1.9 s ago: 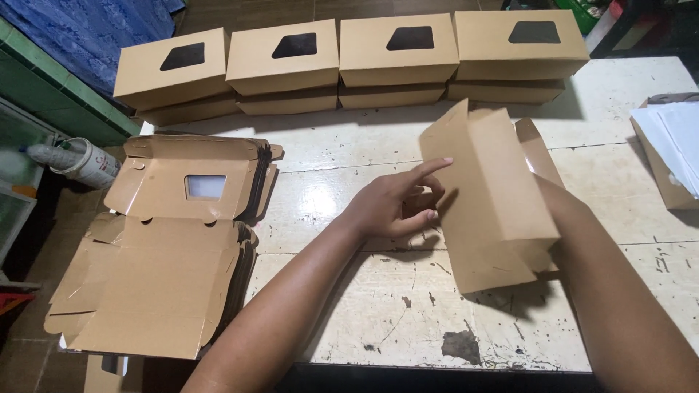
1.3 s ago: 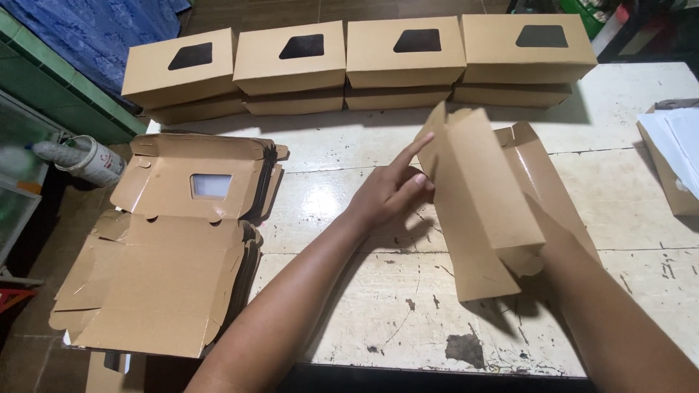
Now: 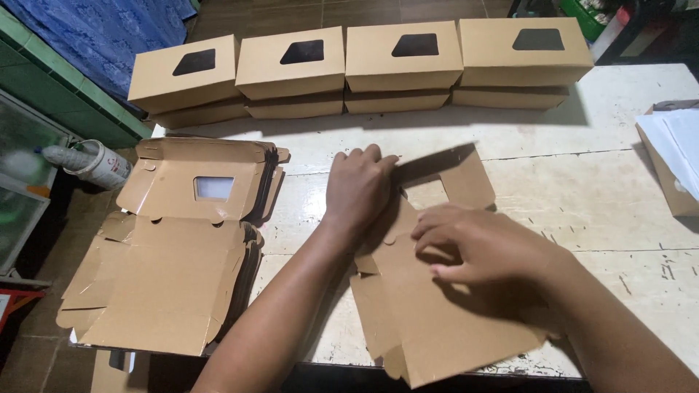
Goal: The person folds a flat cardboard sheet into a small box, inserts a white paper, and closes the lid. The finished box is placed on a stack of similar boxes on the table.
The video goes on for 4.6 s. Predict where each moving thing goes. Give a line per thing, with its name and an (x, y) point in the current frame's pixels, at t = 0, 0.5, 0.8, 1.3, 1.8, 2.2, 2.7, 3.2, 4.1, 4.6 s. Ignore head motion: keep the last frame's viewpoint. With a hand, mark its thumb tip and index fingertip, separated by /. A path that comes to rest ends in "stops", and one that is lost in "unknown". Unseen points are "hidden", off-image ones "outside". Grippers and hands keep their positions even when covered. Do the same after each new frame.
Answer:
brown cardboard window box blank: (439, 260) (440, 234) (465, 232) (448, 220) (420, 225) (412, 215) (403, 208) (381, 217) (380, 210) (404, 203)
left hand: (388, 171)/(393, 166) (385, 188)/(384, 166) (440, 214)/(455, 187) (386, 187)/(392, 176) (424, 209)/(443, 162) (436, 221)/(427, 174) (428, 212)/(427, 163) (440, 179)/(444, 144) (456, 156)/(453, 151) (464, 156)/(466, 149)
right hand: (433, 276)/(422, 261) (440, 251)/(437, 223) (463, 249)/(475, 245) (446, 240)/(429, 206) (440, 252)/(435, 238) (498, 158)/(506, 161) (482, 180)/(476, 166) (463, 181)/(460, 171) (467, 169)/(470, 163) (489, 140)/(489, 140)

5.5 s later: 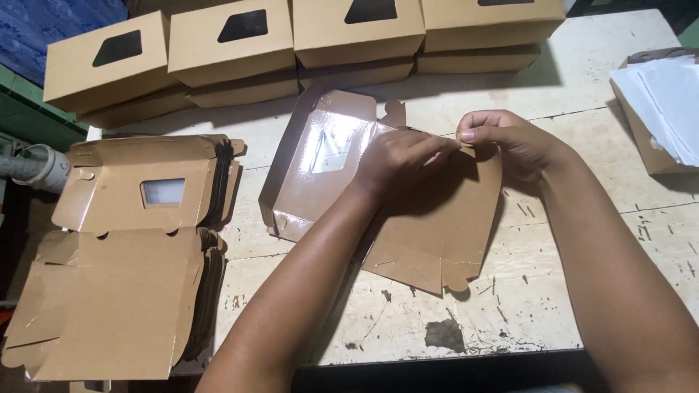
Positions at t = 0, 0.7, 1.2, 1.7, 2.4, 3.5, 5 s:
brown cardboard window box blank: (382, 194) (382, 191) (381, 190) (380, 189) (371, 187) (376, 190) (334, 174)
left hand: (444, 147)/(449, 147) (448, 150)/(452, 148) (446, 149)/(453, 150) (448, 148)/(455, 142) (437, 131)/(438, 124) (444, 314)/(447, 246) (397, 181)/(408, 176)
right hand: (457, 139)/(455, 144) (454, 145)/(460, 146) (473, 111)/(434, 117) (478, 115)/(427, 115) (439, 136)/(442, 122) (443, 115)/(443, 108) (440, 158)/(442, 170)

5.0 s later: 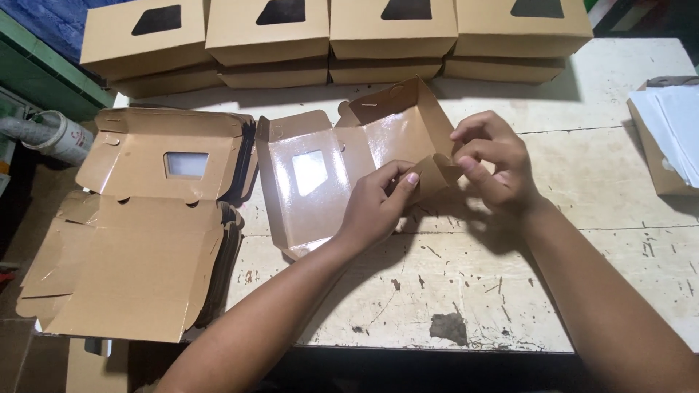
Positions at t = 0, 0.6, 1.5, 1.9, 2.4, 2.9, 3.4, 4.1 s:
right hand: (461, 156)/(460, 169) (452, 158)/(458, 170) (431, 183)/(456, 177) (430, 193)/(455, 177) (427, 181)/(453, 174) (426, 184)/(443, 164) (425, 174)/(448, 162) (423, 192)/(434, 181)

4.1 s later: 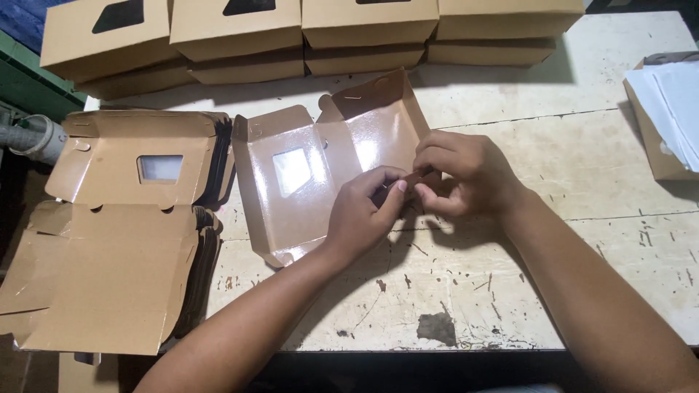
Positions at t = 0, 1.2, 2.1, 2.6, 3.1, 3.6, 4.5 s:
brown cardboard window box blank: (333, 162) (333, 83) (432, 98) (458, 161) (458, 160) (453, 159) (413, 97)
left hand: (406, 183)/(414, 180) (315, 134)/(358, 118) (369, 149)/(386, 140) (397, 160)/(396, 112) (397, 161)/(396, 118) (397, 163)/(397, 120) (363, 142)/(372, 182)
right hand: (409, 187)/(420, 174) (414, 169)/(425, 170) (398, 170)/(396, 172) (398, 170)/(405, 175) (438, 184)/(447, 190) (406, 173)/(424, 189) (401, 173)/(396, 165)

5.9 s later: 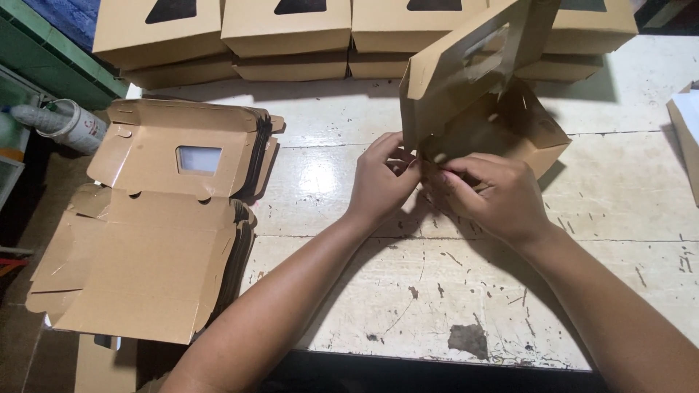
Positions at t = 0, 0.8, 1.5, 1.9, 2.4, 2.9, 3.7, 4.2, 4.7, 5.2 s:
brown cardboard window box blank: (481, 109) (479, 108) (477, 110) (459, 117) (445, 127) (433, 124) (410, 118) (409, 132) (408, 127) (409, 125)
left hand: (420, 163)/(424, 140) (432, 156)/(428, 157) (430, 162)/(422, 164) (395, 135)/(413, 148) (371, 132)/(393, 153) (363, 115)/(359, 114) (479, 174)/(471, 149) (468, 180)/(443, 161) (468, 188)/(453, 179) (464, 188)/(451, 179)
right hand: (445, 173)/(440, 169) (440, 177)/(437, 166) (442, 184)/(440, 189) (520, 133)/(497, 140) (505, 113)/(490, 113) (501, 136)/(490, 125) (480, 153)/(466, 132) (466, 165)/(460, 143) (465, 170)/(463, 150) (465, 171)/(465, 153)

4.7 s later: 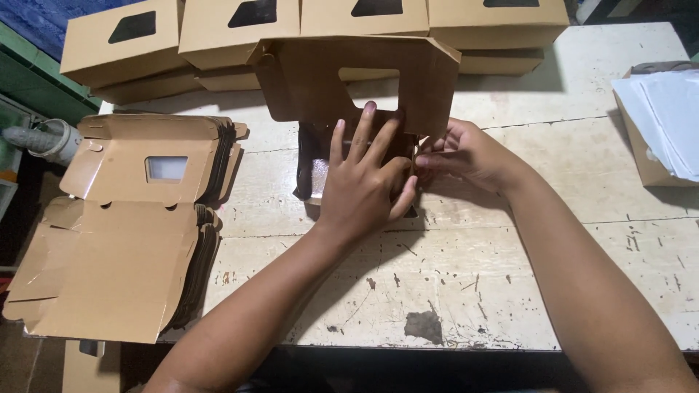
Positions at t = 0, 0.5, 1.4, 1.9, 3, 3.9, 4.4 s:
brown cardboard window box blank: (358, 124) (360, 123) (366, 125) (366, 130) (376, 122) (353, 147) (342, 140)
left hand: (416, 179)/(404, 171) (412, 179)/(402, 171) (410, 188)/(396, 179) (409, 187)/(397, 176) (420, 206)/(411, 202) (411, 170)/(382, 169) (398, 165)/(382, 164)
right hand: (415, 163)/(415, 144) (418, 164)/(418, 147) (416, 166)/(414, 141) (421, 150)/(418, 151) (439, 130)/(441, 164) (417, 152)/(430, 133) (423, 148)/(431, 144)

